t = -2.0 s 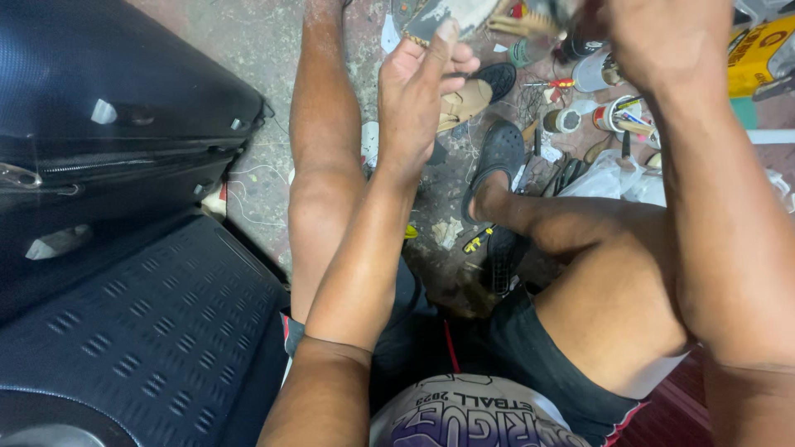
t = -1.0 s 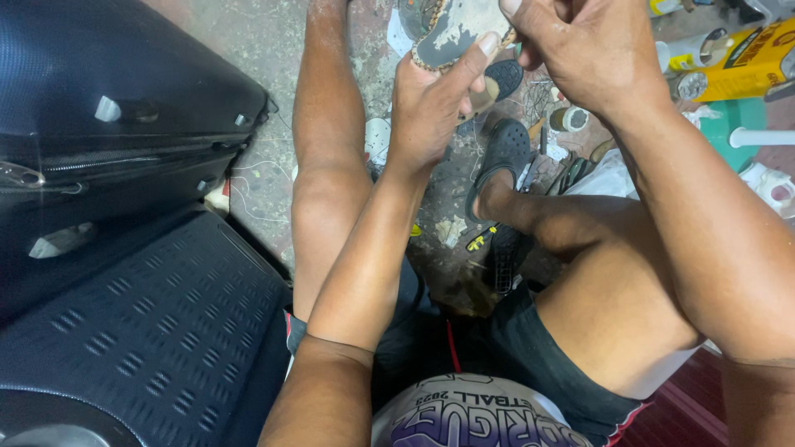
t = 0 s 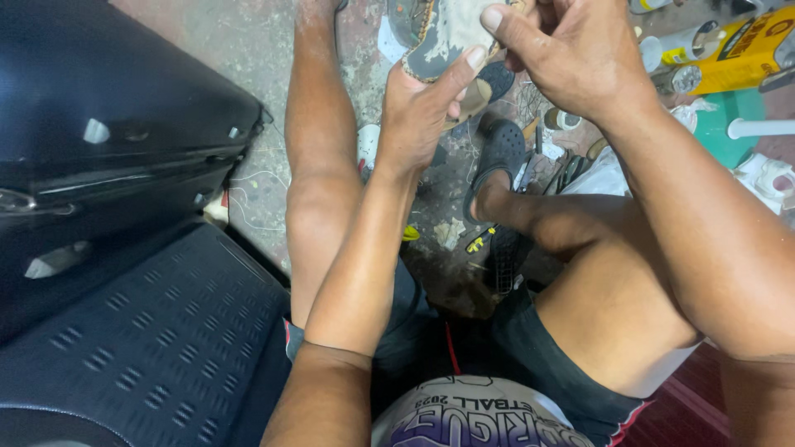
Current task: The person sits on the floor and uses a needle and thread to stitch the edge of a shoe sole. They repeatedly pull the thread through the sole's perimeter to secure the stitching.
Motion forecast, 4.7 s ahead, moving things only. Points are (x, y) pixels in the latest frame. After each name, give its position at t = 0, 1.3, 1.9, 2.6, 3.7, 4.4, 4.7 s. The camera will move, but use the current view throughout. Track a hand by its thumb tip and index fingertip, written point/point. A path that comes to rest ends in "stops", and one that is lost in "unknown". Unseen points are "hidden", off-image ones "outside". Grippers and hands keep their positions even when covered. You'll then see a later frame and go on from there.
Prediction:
tan sandal with worn black-and-white sole: (457, 25) (467, 24) (466, 24) (475, 21) (484, 18) (488, 35) (486, 42)
left hand: (477, 56)/(479, 61) (481, 59)/(486, 64) (482, 57)/(488, 61) (455, 41)/(473, 51) (471, 55)/(480, 32) (413, 39)/(420, 7) (446, 37)/(453, 33)
right hand: (497, 11)/(511, 33) (508, 1)/(520, 26) (508, 2)/(519, 29) (519, 4)/(529, 29) outside/(533, 17) (532, 16)/(542, 35) (512, 40)/(512, 26)

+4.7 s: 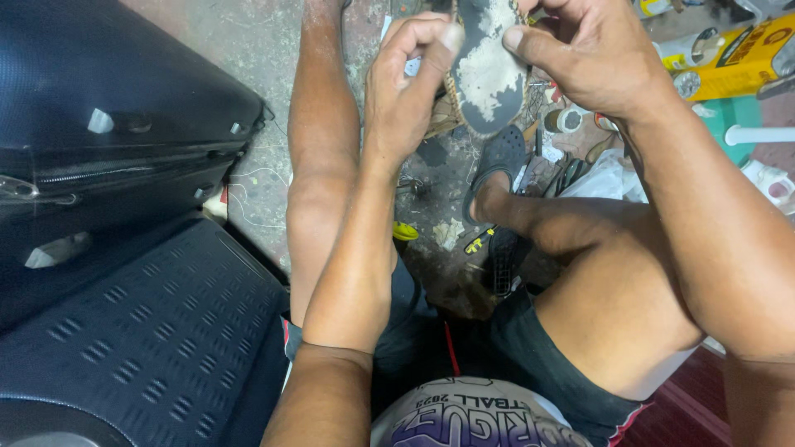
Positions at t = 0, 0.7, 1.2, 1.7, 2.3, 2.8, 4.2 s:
tan sandal with worn black-and-white sole: (487, 43) (491, 29) (483, 34) (482, 32) (463, 27) (445, 42) (460, 61)
left hand: (447, 38)/(454, 34) (467, 45)/(465, 30) (455, 32)/(466, 40) (475, 40)/(468, 40) (457, 29)/(458, 11) (413, 18)/(432, 17) (390, 9)/outside
right hand: (512, 42)/(513, 28) (498, 35)/(542, 42) (496, 44)/(532, 44) (501, 47)/(507, 37) (478, 43)/(474, 9) (451, 65)/(457, 38) (501, 85)/(498, 65)

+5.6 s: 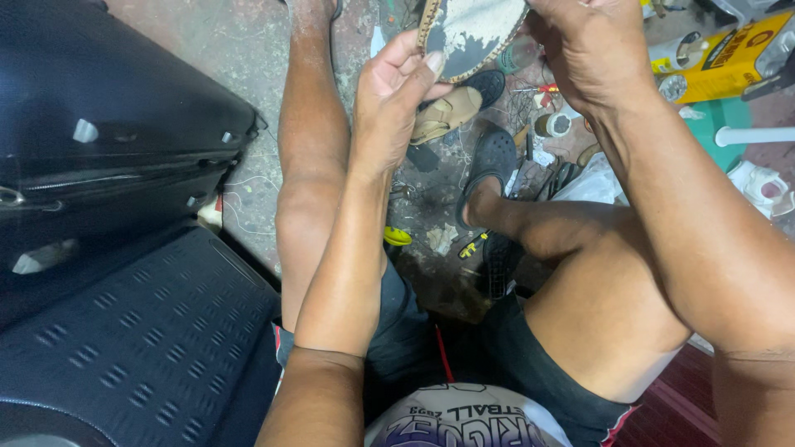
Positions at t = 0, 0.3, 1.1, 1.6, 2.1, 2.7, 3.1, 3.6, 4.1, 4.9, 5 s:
tan sandal with worn black-and-white sole: (478, 19) (465, 22) (430, 44) (459, 78) (451, 85) (454, 87) (449, 87) stops
left hand: (435, 62)/(441, 35) (436, 53)/(427, 6) (446, 69)/(438, 40) (435, 55)/(443, 64) (420, 50)/(437, 68) (453, 71)/(452, 61) (436, 57)/(455, 51) (441, 58)/(451, 59) (419, 41)/(443, 52) (424, 57)/(445, 37) (442, 63)/(446, 40)
right hand: outside outside/(529, 12) (494, 52)/(491, 18) (512, 41)/(511, 37) (501, 48)/(499, 22) (504, 7)/(489, 46) (477, 26)/(482, 45) (484, 20)/(480, 40) (483, 31)/(473, 33) (478, 31)/(474, 24) (477, 37)/(472, 29)

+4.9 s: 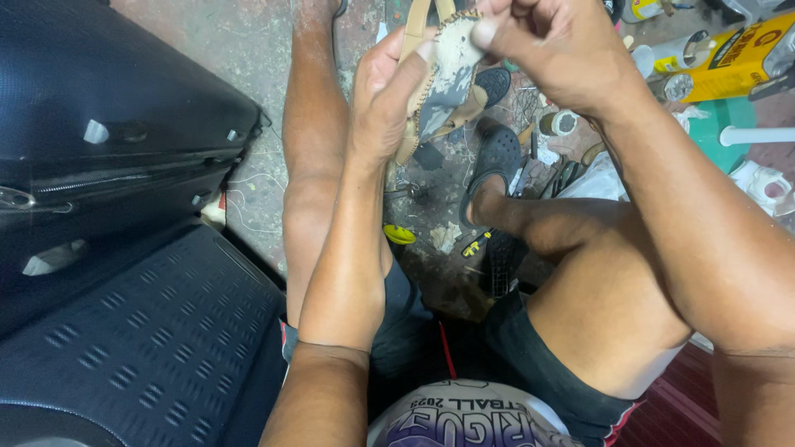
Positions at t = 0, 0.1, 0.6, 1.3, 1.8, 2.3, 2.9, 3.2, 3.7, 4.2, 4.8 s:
tan sandal with worn black-and-white sole: (445, 77) (450, 80) (454, 81) (454, 83) (456, 84) (456, 86) (458, 87) (457, 88) (456, 84) (453, 85) (446, 101)
left hand: (429, 52)/(450, 33) (447, 58)/(451, 36) (441, 49)/(451, 47) (446, 43)/(445, 44) (452, 60)/(452, 53) (446, 60)/(449, 54) (450, 63)/(458, 49) (447, 60)/(456, 52) (455, 50)/(460, 44) (438, 35)/(453, 42) (393, 29)/(423, 14)
right hand: (483, 27)/(479, 20) (482, 33)/(477, 25) (475, 51)/(475, 47) (468, 61)/(466, 62) (473, 53)/(472, 53) (470, 58)/(468, 59) (472, 56)/(471, 56) (472, 59)/(472, 60) (476, 55)/(477, 46) (468, 48)/(476, 63) (460, 53)/(467, 69)

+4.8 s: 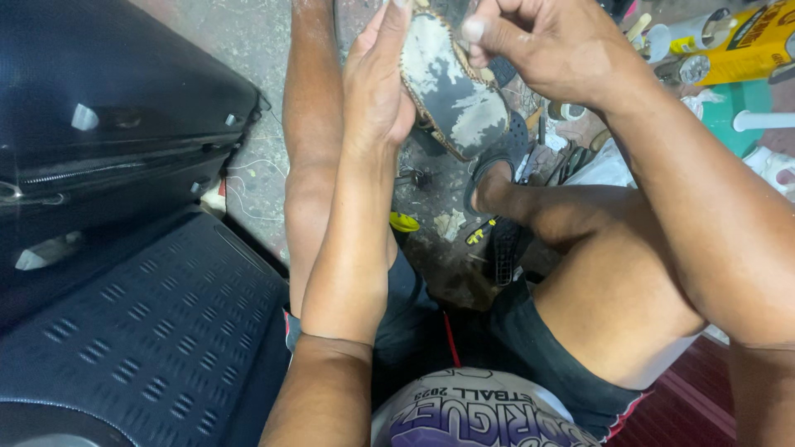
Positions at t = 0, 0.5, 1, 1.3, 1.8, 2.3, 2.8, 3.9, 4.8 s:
tan sandal with worn black-and-white sole: (451, 87) (460, 78) (444, 61) (438, 55) (446, 59) (470, 79) (475, 77) (489, 89) (491, 86)
left hand: (394, 9)/outside (423, 15)/outside (379, 7)/outside (360, 7)/outside (363, 2)/outside (471, 46)/(462, 38) (472, 50)/(469, 33) (500, 64)/(470, 46) (472, 48)/(472, 51)
right hand: (467, 35)/(473, 51) (482, 14)/(490, 36) (490, 44)/(497, 50) (490, 23)/(485, 60) (485, 54)/(482, 52) (492, 52)/(487, 61) (489, 44)/(485, 59) (493, 45)/(494, 60) (499, 40)/(499, 57)

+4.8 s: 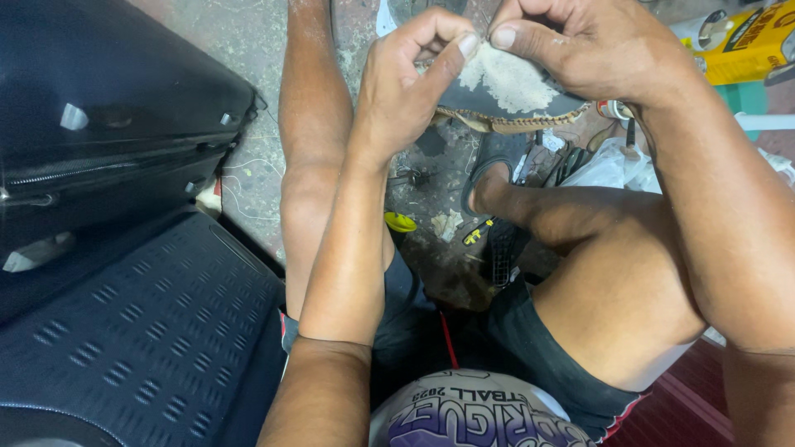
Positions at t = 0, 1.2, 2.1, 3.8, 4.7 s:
tan sandal with worn black-and-white sole: (488, 84) (493, 86) (489, 86) (515, 88) (496, 71)
left hand: (470, 46)/(470, 49) (471, 69)/(484, 52) (472, 71)/(473, 60) (482, 79)/(493, 39) (484, 59)/(479, 47)
right hand: (497, 38)/(497, 55) (509, 41)/(502, 48) (505, 42)/(500, 52) (524, 5)/(507, 10) (514, 41)/(502, 20)

